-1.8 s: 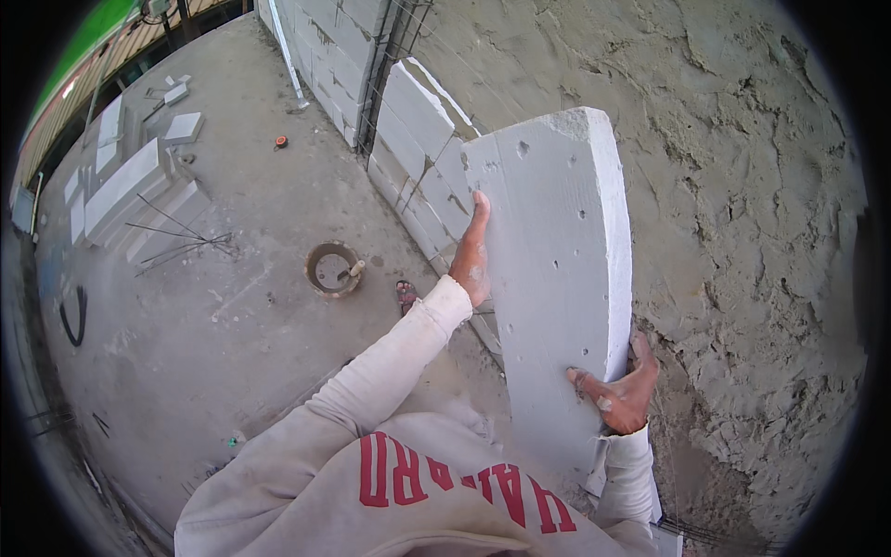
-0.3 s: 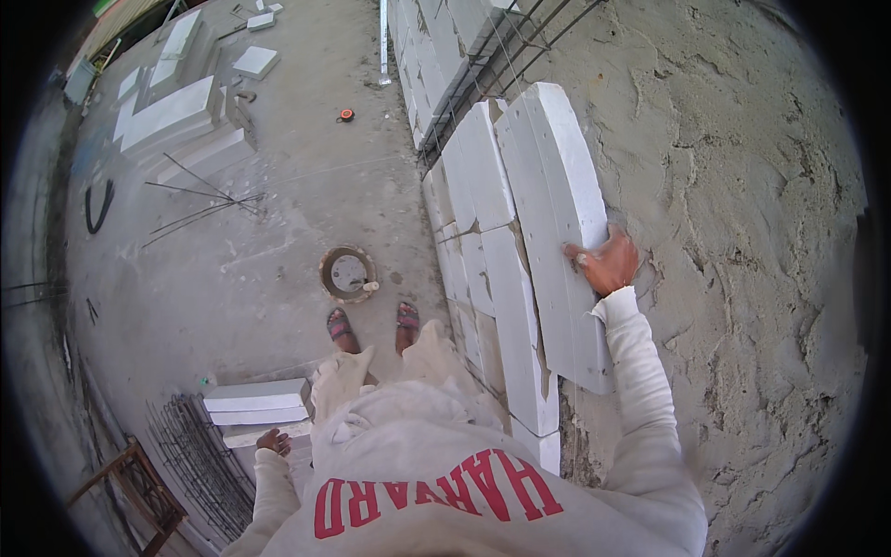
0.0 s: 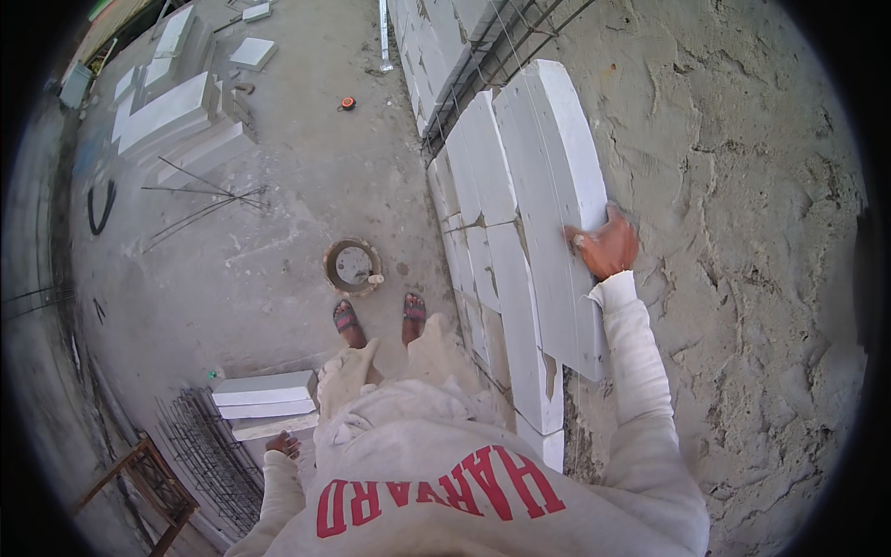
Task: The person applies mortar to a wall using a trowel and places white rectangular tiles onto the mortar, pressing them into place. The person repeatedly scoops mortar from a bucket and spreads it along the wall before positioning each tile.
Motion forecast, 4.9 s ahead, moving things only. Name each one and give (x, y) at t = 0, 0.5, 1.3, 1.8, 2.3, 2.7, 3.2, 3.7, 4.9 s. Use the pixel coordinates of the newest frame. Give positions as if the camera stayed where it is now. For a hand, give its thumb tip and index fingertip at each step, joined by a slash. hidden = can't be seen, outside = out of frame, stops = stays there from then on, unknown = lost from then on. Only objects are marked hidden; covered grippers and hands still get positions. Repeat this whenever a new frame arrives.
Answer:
large white rectangular block: (560, 205) (557, 188) (549, 181) (548, 176) (558, 183) (555, 204) (555, 204) (554, 209) (536, 206)
left hand: (282, 429)/(287, 431) (278, 404)/(283, 407) (284, 408)/(287, 407) (287, 401)/(292, 403) (283, 398)/(287, 399) (280, 341)/(284, 342) (361, 249)/(360, 249) (509, 85)/(485, 81) (521, 48)/(504, 44)
right hand: (572, 232)/(611, 212) (565, 208)/(599, 192) (562, 202)/(590, 187) (565, 199)/(590, 192) (590, 207)/(611, 193) (584, 378)/(580, 377) (537, 369)/(548, 364) (545, 340)/(575, 332) (539, 340)/(553, 327)

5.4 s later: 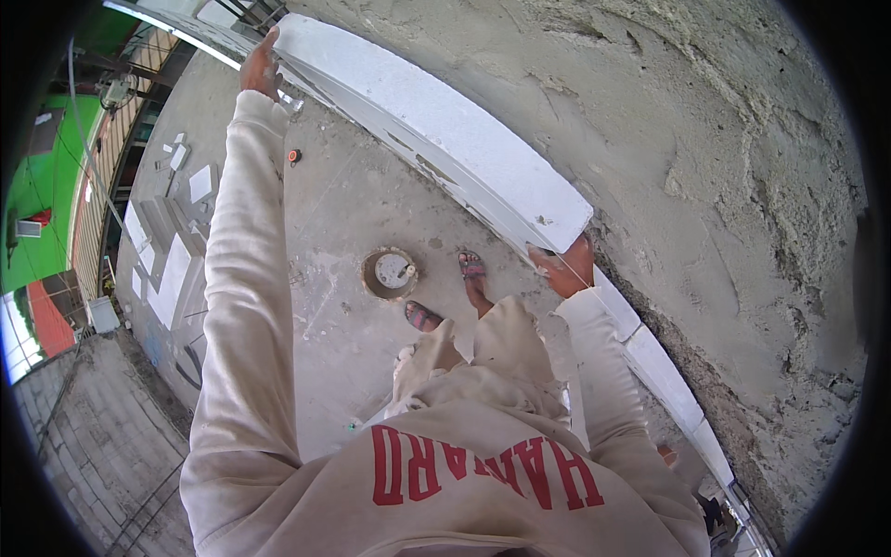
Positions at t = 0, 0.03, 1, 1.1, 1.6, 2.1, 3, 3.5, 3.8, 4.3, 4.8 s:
left hand: (280, 30)/(273, 40) (279, 32)/(272, 43) (288, 35)/(287, 39) (288, 36)/(286, 39) (286, 37)/(285, 41) (283, 37)/(285, 39) (282, 36)/(284, 39) (285, 38)/(286, 42) (285, 41)/(285, 46) (291, 153)/(300, 149) (385, 295)/(384, 302)
right hand: (535, 252)/(550, 229) (534, 250)/(549, 228) (537, 253)/(548, 232) (535, 252)/(547, 233) (536, 254)/(544, 236) (535, 254)/(544, 236) (531, 261)/(540, 240) (537, 257)/(543, 236) (537, 255)/(544, 232) (556, 288)/(565, 269) (499, 324)/(512, 331)

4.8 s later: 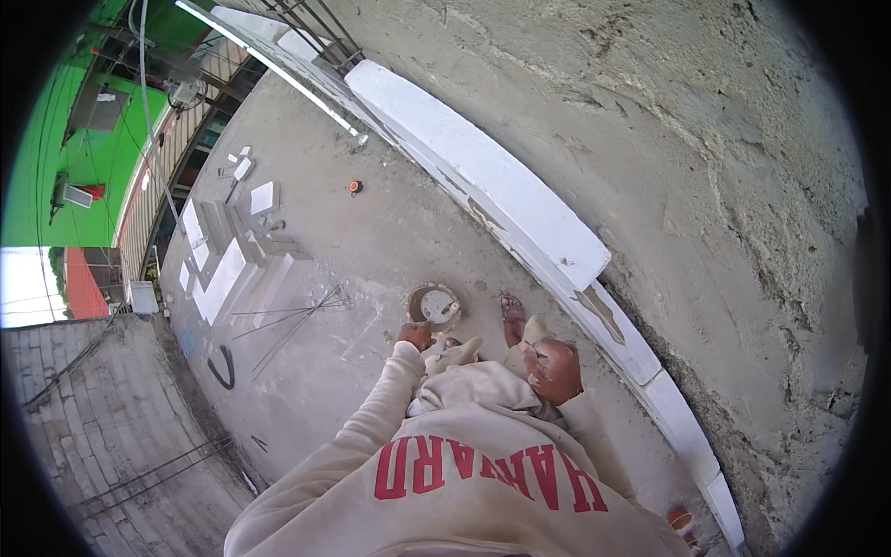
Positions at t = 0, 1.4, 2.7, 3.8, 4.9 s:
left hand: (428, 323)/(427, 329) (340, 90)/(354, 90) (341, 91)/(356, 93) (351, 77)/(353, 80) (427, 331)/(431, 333)
right hand: (528, 351)/(539, 360) (570, 302)/(584, 280) (567, 300)/(583, 275) (564, 292)/(577, 265) (460, 310)/(455, 300)

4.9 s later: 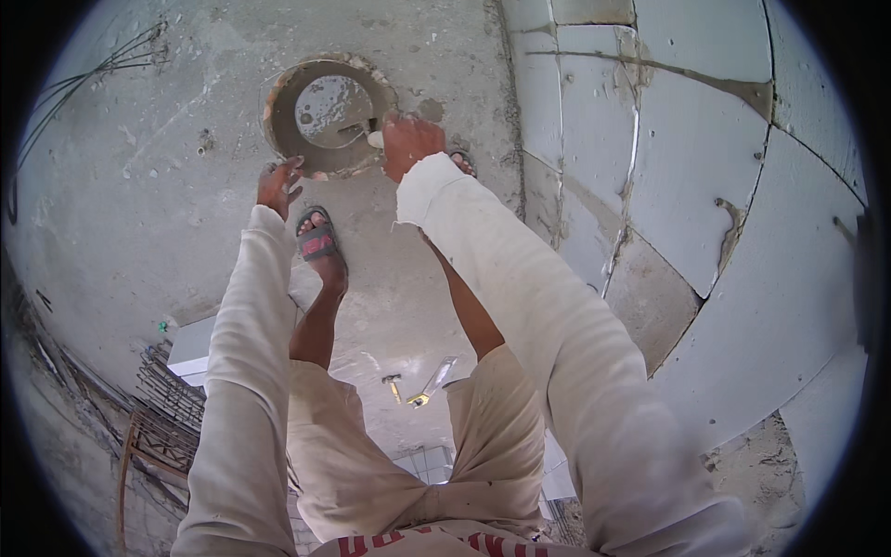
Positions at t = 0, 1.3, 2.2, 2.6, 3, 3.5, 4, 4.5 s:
round mortar bucket: (330, 116) outside (594, 543) (616, 535) (617, 533) (568, 556) outside (609, 540)
trowel with wooden handle: (365, 132) (597, 547) (663, 481) (601, 491) (653, 505) (655, 468) (693, 503) (614, 532)
left hand: (292, 158)/(294, 159) outside outside (578, 549)/(578, 542) (572, 550)/(572, 549) outside outside (546, 553)/(542, 552)
right hand: (394, 151)/(395, 127) outside/(587, 538) (634, 503)/(642, 489) (591, 510)/(585, 494) (634, 525)/(621, 514) (634, 489)/(642, 474) (668, 522)/(676, 499) (611, 545)/(598, 528)

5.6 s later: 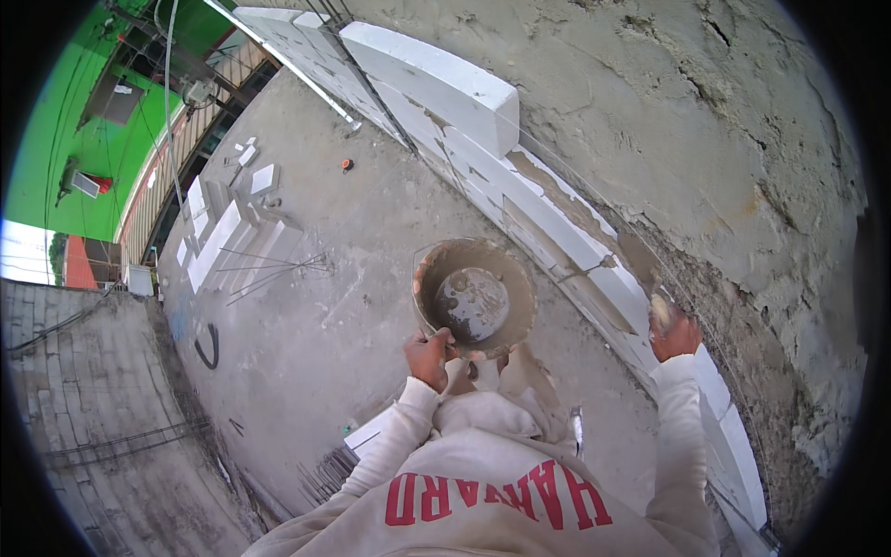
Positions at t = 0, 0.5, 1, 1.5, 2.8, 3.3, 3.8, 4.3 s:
round mortar bucket: (473, 298) (502, 313) (512, 343) (538, 335) (461, 260) (450, 233) (443, 257) (485, 282)
trowel with wooden handle: (649, 278) (595, 320) (549, 364) (701, 353) (512, 253) (538, 239) (567, 190) (630, 253)
left hand: (446, 332)/(446, 332) (470, 342)/(468, 340) (477, 365)/(475, 361) (497, 358)/(495, 356) (437, 289)/(437, 286) (419, 262)/(421, 257) (413, 283)/(414, 280) (455, 306)/(454, 304)
right hand: (654, 313)/(670, 304) (608, 364)/(622, 348) (565, 395)/(569, 405) (699, 388)/(706, 388) (533, 280)/(552, 267) (557, 262)/(559, 282) (584, 223)/(604, 217) (640, 290)/(658, 279)

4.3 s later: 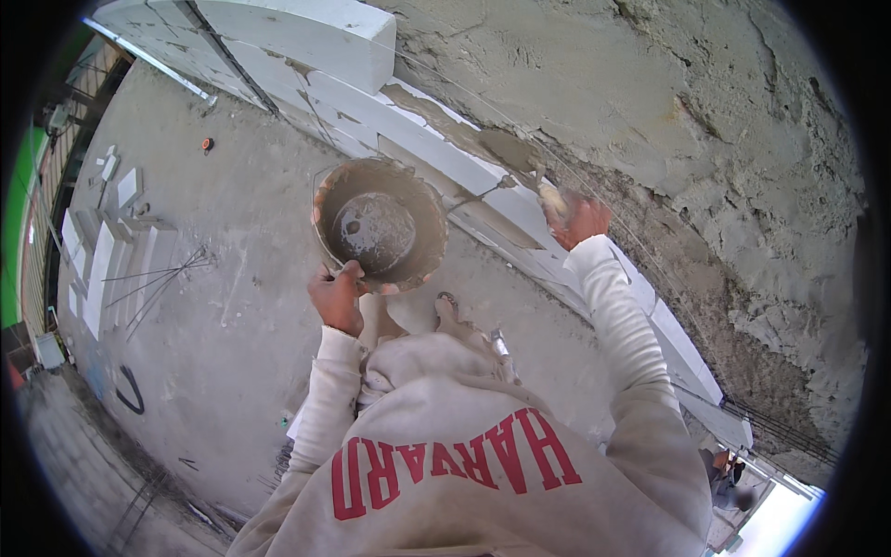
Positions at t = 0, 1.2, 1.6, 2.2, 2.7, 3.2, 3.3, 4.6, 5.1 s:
round mortar bucket: (379, 226) (387, 210) (356, 217) (436, 222) (360, 201) (251, 273) (241, 288) (278, 210) (362, 279)
trowel with wooden handle: (528, 167) (449, 96) (508, 142) (481, 221) (521, 63) (373, 3) outside (328, 184) (417, 257)
left hand: (353, 260)/(352, 258) (364, 249)/(364, 247) (339, 257)/(338, 252) (414, 262)/(406, 251) (340, 245)/(340, 242) (252, 311)/(250, 310) (242, 324)/(240, 323) (259, 252)/(257, 253) (358, 315)/(356, 313)
right hand: (546, 203)/(562, 189) (470, 122)/(492, 114) (525, 174)/(544, 164) (508, 247)/(526, 241) (563, 89)/(579, 72) outside outside (334, 215)/(347, 223) (445, 274)/(446, 253)

